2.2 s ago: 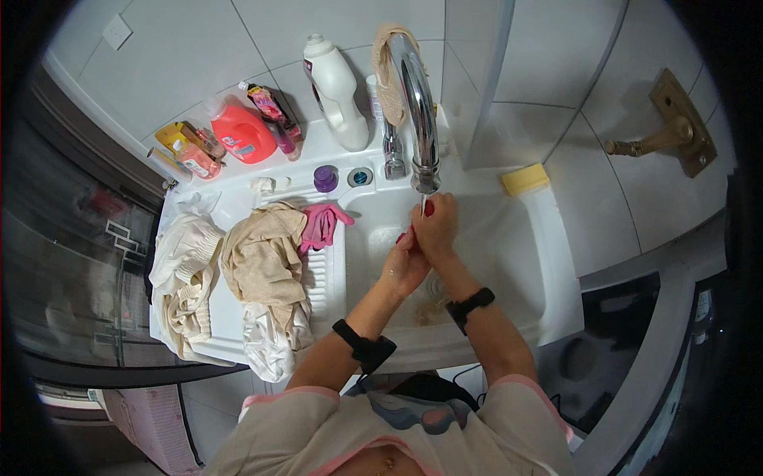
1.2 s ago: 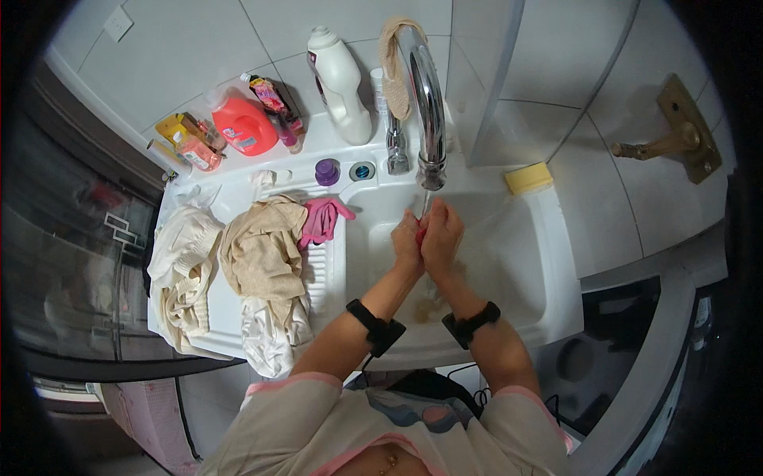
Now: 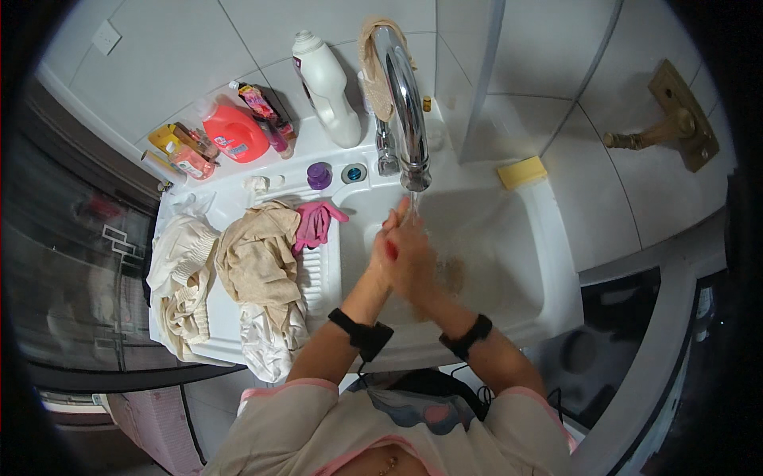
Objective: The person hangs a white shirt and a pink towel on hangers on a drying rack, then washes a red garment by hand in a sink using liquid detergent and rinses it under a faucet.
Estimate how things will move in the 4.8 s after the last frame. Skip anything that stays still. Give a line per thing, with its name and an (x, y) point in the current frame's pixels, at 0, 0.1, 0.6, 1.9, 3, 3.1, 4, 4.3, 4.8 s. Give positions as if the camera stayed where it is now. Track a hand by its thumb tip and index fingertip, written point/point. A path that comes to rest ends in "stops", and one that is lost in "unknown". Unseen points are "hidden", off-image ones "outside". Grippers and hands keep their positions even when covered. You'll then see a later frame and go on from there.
red garment: (392, 249) (410, 234) (429, 230) (385, 240) (415, 238) (411, 237) (418, 226) (410, 246) (421, 253)
left hand: (388, 209)/(410, 202) (398, 213)/(420, 208) (405, 223)/(429, 218) (385, 224)/(411, 212) (400, 208)/(412, 212) (400, 215)/(410, 217) (388, 210)/(395, 219) (393, 199)/(404, 211) (393, 217)/(412, 222)
right hand: (405, 220)/(413, 217) (410, 215)/(418, 213) (432, 201)/(437, 203) (399, 217)/(410, 212) (430, 220)/(438, 218) (417, 229)/(420, 222) (437, 203)/(433, 209) (424, 206)/(427, 206) (378, 229)/(383, 236)

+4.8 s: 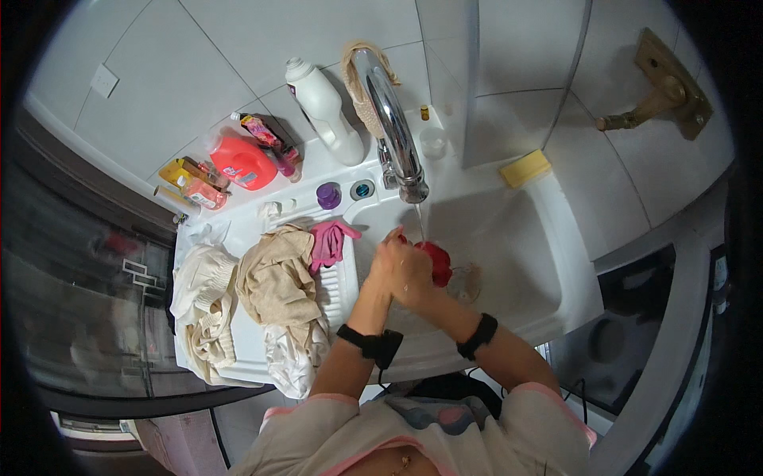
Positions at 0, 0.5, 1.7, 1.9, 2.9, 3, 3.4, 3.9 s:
red garment: (434, 262) (431, 266) (424, 271) (428, 267) (413, 236) (405, 243) (391, 231) (422, 238)
left hand: (403, 229)/(422, 232) (415, 234)/(420, 242) (412, 227)/(423, 239) (412, 220)/(422, 229) (372, 216)/(399, 222) (384, 217)/(409, 225) (389, 232)/(400, 232) (413, 225)/(418, 223)
right hand: (389, 243)/(395, 249) (418, 212)/(421, 227) (425, 217)/(426, 229) (431, 211)/(419, 228) (430, 230)/(428, 211) (408, 242)/(405, 236) (385, 243)/(391, 232) (431, 215)/(428, 217)

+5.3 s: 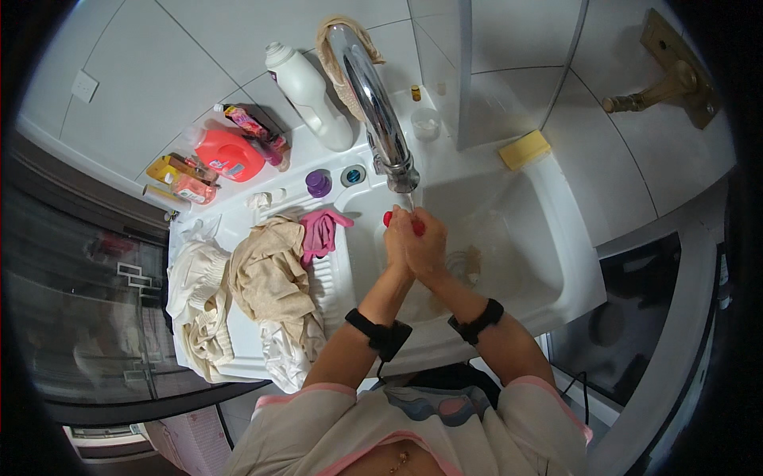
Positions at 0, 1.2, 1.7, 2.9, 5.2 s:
red garment: (409, 223) (409, 215) (419, 225) (416, 241) (422, 229)
left hand: (400, 210)/(413, 223) (393, 209)/(411, 191) (386, 215)/(406, 210) (421, 226)/(428, 226) (446, 246)/(440, 219)
right hand: (401, 212)/(409, 227) (401, 205)/(413, 204) (445, 185)/(446, 190) (403, 214)/(391, 208) (407, 203)/(395, 200)

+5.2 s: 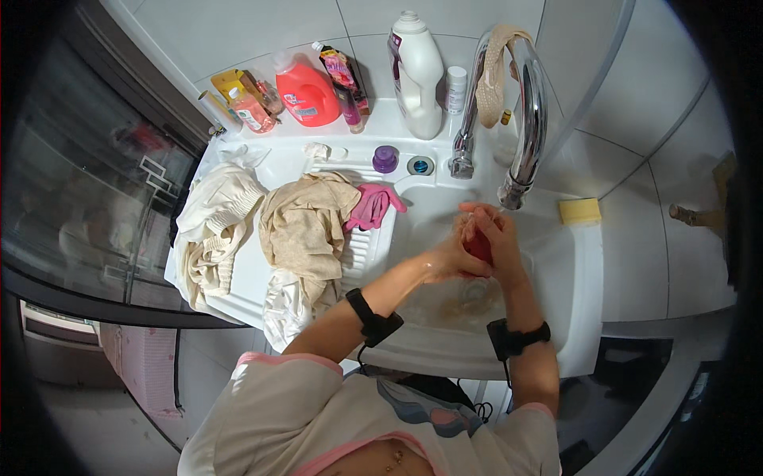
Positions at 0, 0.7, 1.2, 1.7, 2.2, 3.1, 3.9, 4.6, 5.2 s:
red garment: (477, 243) (468, 247) (474, 245) (481, 238) (480, 234) (464, 248) (473, 241) (462, 231) (457, 275)
left hand: (492, 267)/(493, 241) (479, 266)/(475, 246) (485, 264)/(488, 261) (494, 253)/(488, 234) (483, 248)/(475, 226) (457, 217)/(470, 224) (468, 205)/(469, 206) (434, 217)/(447, 228) (452, 236)/(474, 251)
right hand: (476, 214)/(463, 207) (484, 213)/(470, 220) (475, 210)/(461, 191) (481, 192)/(472, 194) (494, 197)/(488, 197) (489, 216)/(477, 214) (496, 173)/(483, 167) (477, 236)/(476, 213) (461, 241)/(460, 234)

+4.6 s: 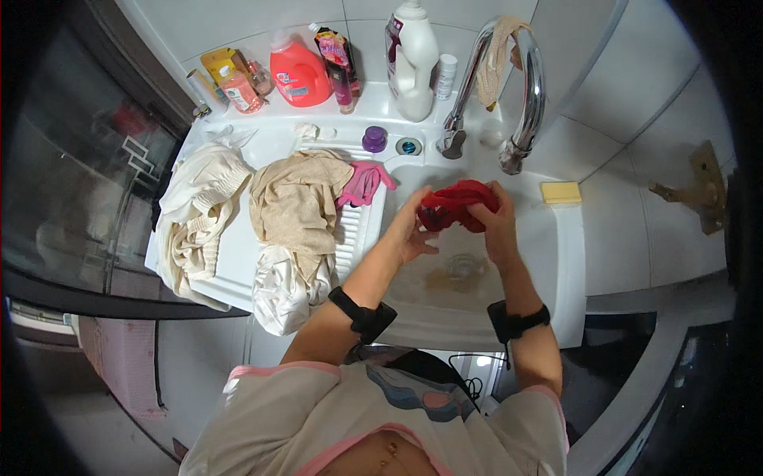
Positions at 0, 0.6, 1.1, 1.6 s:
red garment: (457, 206) (451, 249) (451, 244) (473, 227)
left hand: (430, 192)/(440, 204) (447, 210)/(467, 226) (464, 249)/(470, 238) (476, 245)/(469, 220)
right hand: (473, 209)/(471, 188) (455, 216)/(453, 210) (442, 213)/(437, 208) (488, 197)/(478, 196)

